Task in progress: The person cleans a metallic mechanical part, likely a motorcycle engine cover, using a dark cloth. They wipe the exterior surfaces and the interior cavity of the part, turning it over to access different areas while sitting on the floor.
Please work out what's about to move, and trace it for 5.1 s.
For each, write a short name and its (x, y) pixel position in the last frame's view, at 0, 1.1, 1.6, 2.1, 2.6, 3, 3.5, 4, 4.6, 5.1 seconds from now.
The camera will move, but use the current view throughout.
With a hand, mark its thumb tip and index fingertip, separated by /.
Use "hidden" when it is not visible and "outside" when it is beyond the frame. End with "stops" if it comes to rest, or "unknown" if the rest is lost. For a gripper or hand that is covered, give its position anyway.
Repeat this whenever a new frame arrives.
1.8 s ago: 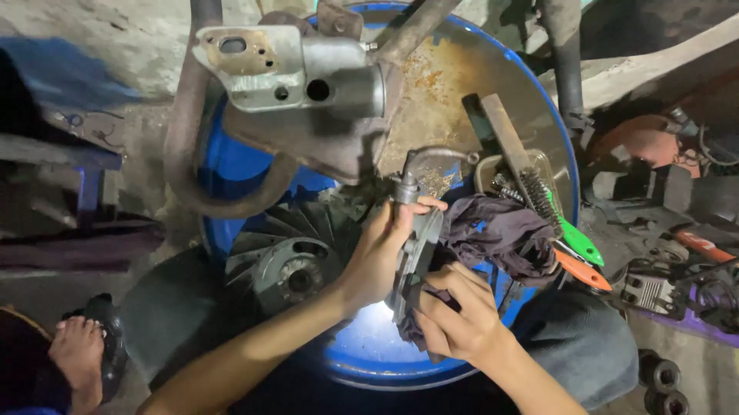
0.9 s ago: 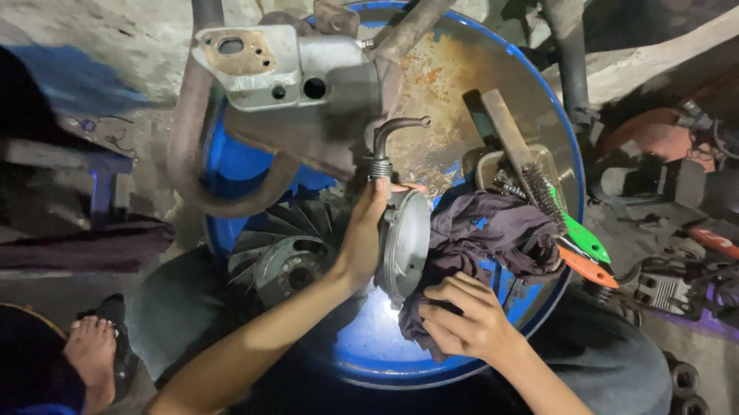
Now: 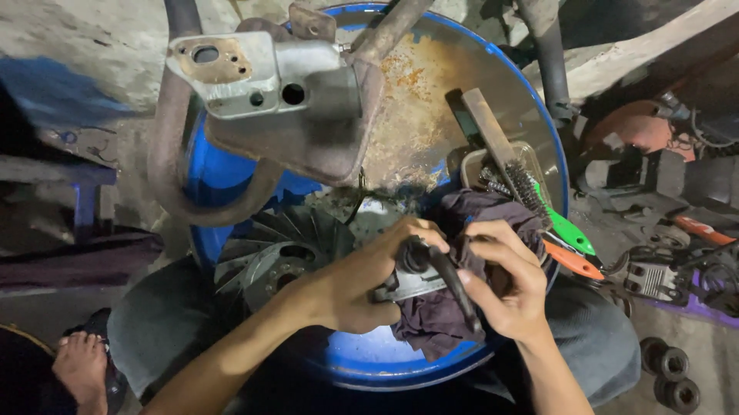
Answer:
round metal engine cover with lever arm: (416, 274) (409, 295) (409, 286) (419, 278) (421, 272) (400, 267) (402, 280) (420, 251) (424, 255) (418, 258)
dark purple cloth: (471, 263) (477, 238) (479, 238) (474, 247) (472, 250) (463, 264) (476, 241) (459, 259) (467, 257) (465, 262)
left hand: (405, 305)/(442, 263) (406, 318)/(443, 281) (404, 308)/(431, 280) (406, 297)/(441, 260) (391, 296)/(427, 267) (401, 226)/(439, 222) (395, 249)/(410, 239) (411, 240)/(406, 205) (412, 270)/(402, 213) (398, 279)/(380, 228)
right hand: (458, 272)/(468, 256) (427, 319)/(451, 298) (427, 311)/(458, 291) (445, 297)/(468, 280) (453, 301)/(471, 261) (471, 299)/(472, 279) (391, 326)/(436, 301) (470, 241)/(492, 241) (466, 272)/(476, 269) (493, 264)/(492, 261)

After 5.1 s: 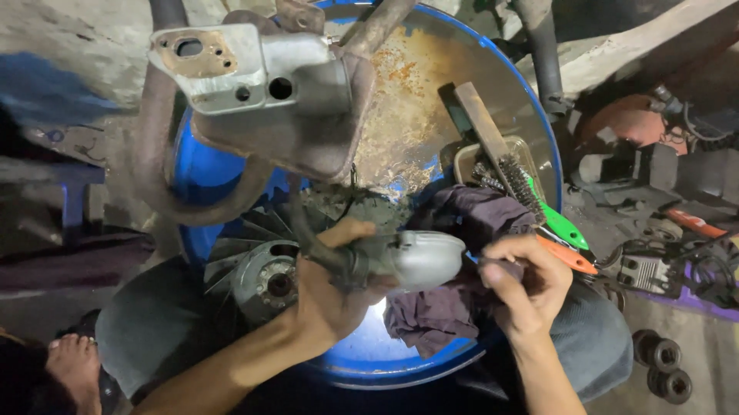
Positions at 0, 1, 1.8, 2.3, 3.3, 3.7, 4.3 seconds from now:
round metal engine cover with lever arm: (411, 259) (426, 256) (428, 258) (431, 265) (426, 248) stops
dark purple cloth: (460, 263) (472, 236) (472, 235) (474, 234) (473, 231) (476, 236) (479, 231)
left hand: (391, 282)/(372, 230) (450, 293)/(421, 246) (450, 298)/(433, 251) (446, 301)/(432, 261) (434, 280)/(428, 238) (437, 286)/(428, 249) (438, 286)/(435, 262)
right hand: (487, 264)/(486, 261) (443, 250)/(456, 255) (440, 256)/(452, 252) (460, 264)/(474, 280) (446, 256)/(450, 245) (456, 253)/(460, 249) (451, 248)/(458, 250)

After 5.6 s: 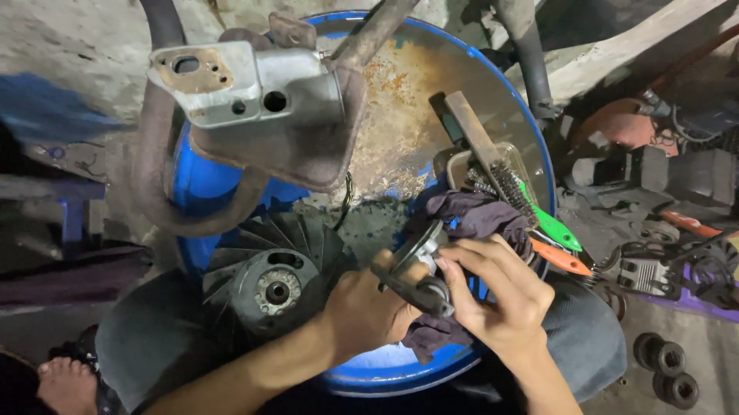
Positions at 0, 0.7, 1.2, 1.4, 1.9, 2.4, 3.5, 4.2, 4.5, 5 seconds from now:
dark purple cloth: (473, 233) (471, 229) (472, 231) (475, 233) (468, 248) (461, 258) (459, 252) (466, 232) (468, 232) (470, 242)
left hand: (430, 298)/(425, 269) (427, 291)/(424, 272) (421, 294)/(421, 277) (427, 294)/(421, 280) (406, 310)/(414, 271) (414, 274)/(398, 221) (411, 285)/(406, 227) (410, 284)/(404, 229) (407, 292)/(407, 232) (406, 314)/(411, 246)
right hand: (444, 257)/(447, 254) (438, 251)/(443, 247) (443, 252)/(444, 260) (445, 253)/(443, 264) (453, 256)/(448, 264) (453, 240)/(455, 234) (429, 247)/(424, 245) (422, 265)/(415, 251) (425, 273)/(416, 255) (443, 280)/(431, 272)

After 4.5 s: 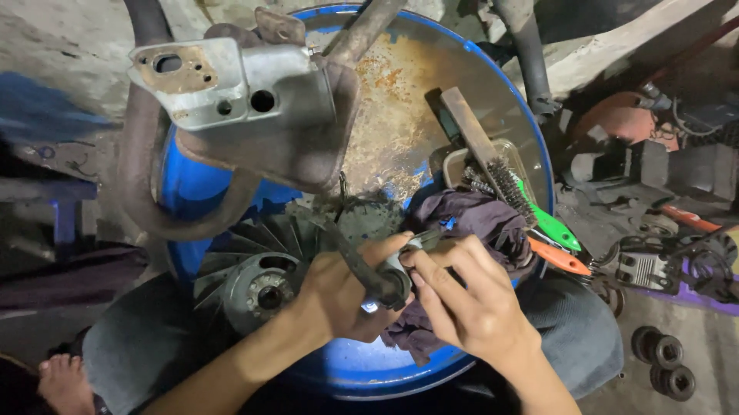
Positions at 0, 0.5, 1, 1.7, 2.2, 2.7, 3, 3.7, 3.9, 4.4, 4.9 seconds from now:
dark purple cloth: (464, 236) (466, 246) (466, 243) (470, 245) (462, 255) (468, 243) (463, 244) (463, 256) (465, 248) (463, 256) (469, 243)
left hand: (401, 297)/(401, 234) (400, 320)/(405, 249) (403, 298)/(402, 241) (420, 301)/(419, 240) (409, 282)/(404, 229) (409, 288)/(406, 230) (404, 280)/(405, 230) (407, 283)/(407, 231) (407, 279)/(405, 227) (408, 294)/(410, 236) (409, 291)/(407, 235)
right hand: (420, 279)/(411, 259) (438, 286)/(426, 277) (422, 277)/(414, 256) (444, 277)/(436, 254) (441, 263)/(442, 252) (428, 273)/(419, 260) (425, 270)/(414, 243) (432, 265)/(429, 246) (423, 266)/(418, 247) (435, 269)/(421, 262) (422, 267)/(439, 265)

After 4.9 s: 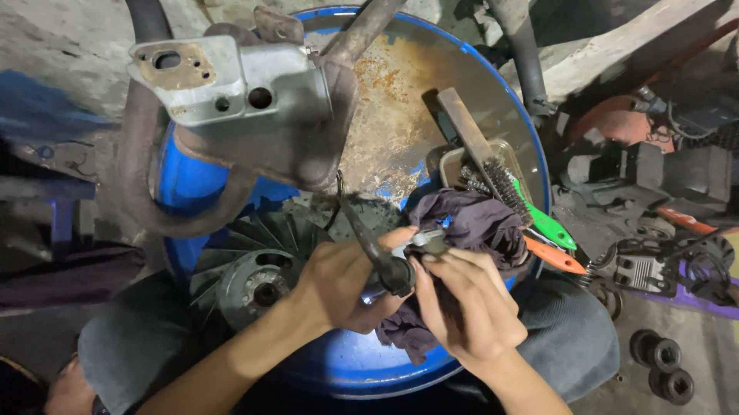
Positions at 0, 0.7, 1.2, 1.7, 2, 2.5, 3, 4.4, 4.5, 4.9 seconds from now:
round metal engine cover with lever arm: (408, 250) (404, 250) (402, 263) (404, 259) (393, 232) (382, 228) (376, 243) (367, 269) (368, 270) (363, 261)
dark purple cloth: (462, 240) (457, 238) (454, 241) (450, 252) (444, 263) (445, 263) (445, 251) (449, 261) stops
left hand: (403, 288)/(401, 233) (398, 291)/(396, 240) (397, 304)/(399, 239) (403, 293)/(410, 239) (390, 247)/(380, 215) (392, 226)/(377, 195) (386, 249)/(373, 204) (373, 239)/(374, 223) (376, 241)/(375, 225) (360, 218)/(357, 212)
right hand: (416, 264)/(432, 261) (418, 260)/(415, 250) (426, 275)/(415, 257) (435, 272)/(422, 275) (416, 266)/(408, 264) (403, 257)/(405, 250) (395, 271)/(399, 271) (379, 307)/(384, 299) (380, 307)/(387, 305) (374, 311)/(384, 307)

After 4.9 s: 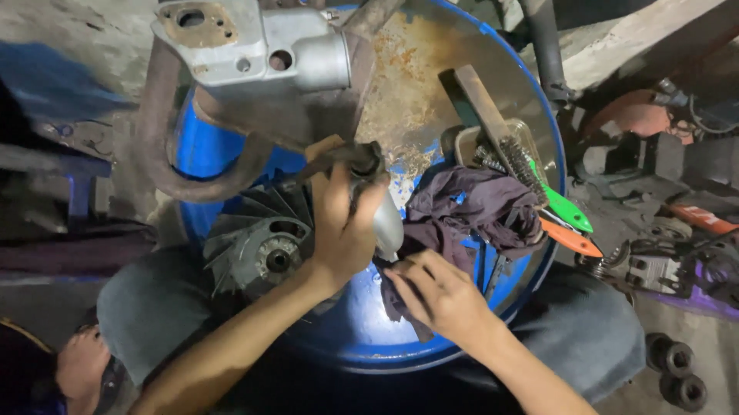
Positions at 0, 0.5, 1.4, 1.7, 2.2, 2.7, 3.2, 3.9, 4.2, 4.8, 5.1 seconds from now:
round metal engine cover with lever arm: (381, 219) (374, 214) (381, 218) (379, 222) (377, 222) (375, 217) (371, 211) (359, 217) (319, 203) (326, 187) (344, 194)
dark purple cloth: (466, 228) (459, 230) (467, 224) (466, 225) (466, 227) (461, 228) (449, 246) (440, 245) (432, 246) (437, 249) (438, 248)
left hand: (380, 174)/(376, 171) (365, 177)/(366, 174) (386, 211)/(383, 196) (383, 217)/(382, 203) (385, 212)/(382, 203) (377, 210)/(374, 193) (364, 197)/(364, 186) (340, 208)/(337, 202) (256, 207)/(251, 173) (225, 128)/(264, 114) (247, 142)/(288, 156)
right hand: (389, 276)/(399, 272) (412, 265)/(406, 251) (405, 272)/(415, 276) (400, 273)/(416, 276) (404, 268)/(420, 279) (434, 257)/(441, 240) (447, 237)/(447, 227) (464, 234)/(474, 213) (485, 212)/(489, 193) (455, 235)/(466, 227) (456, 255)/(456, 250)

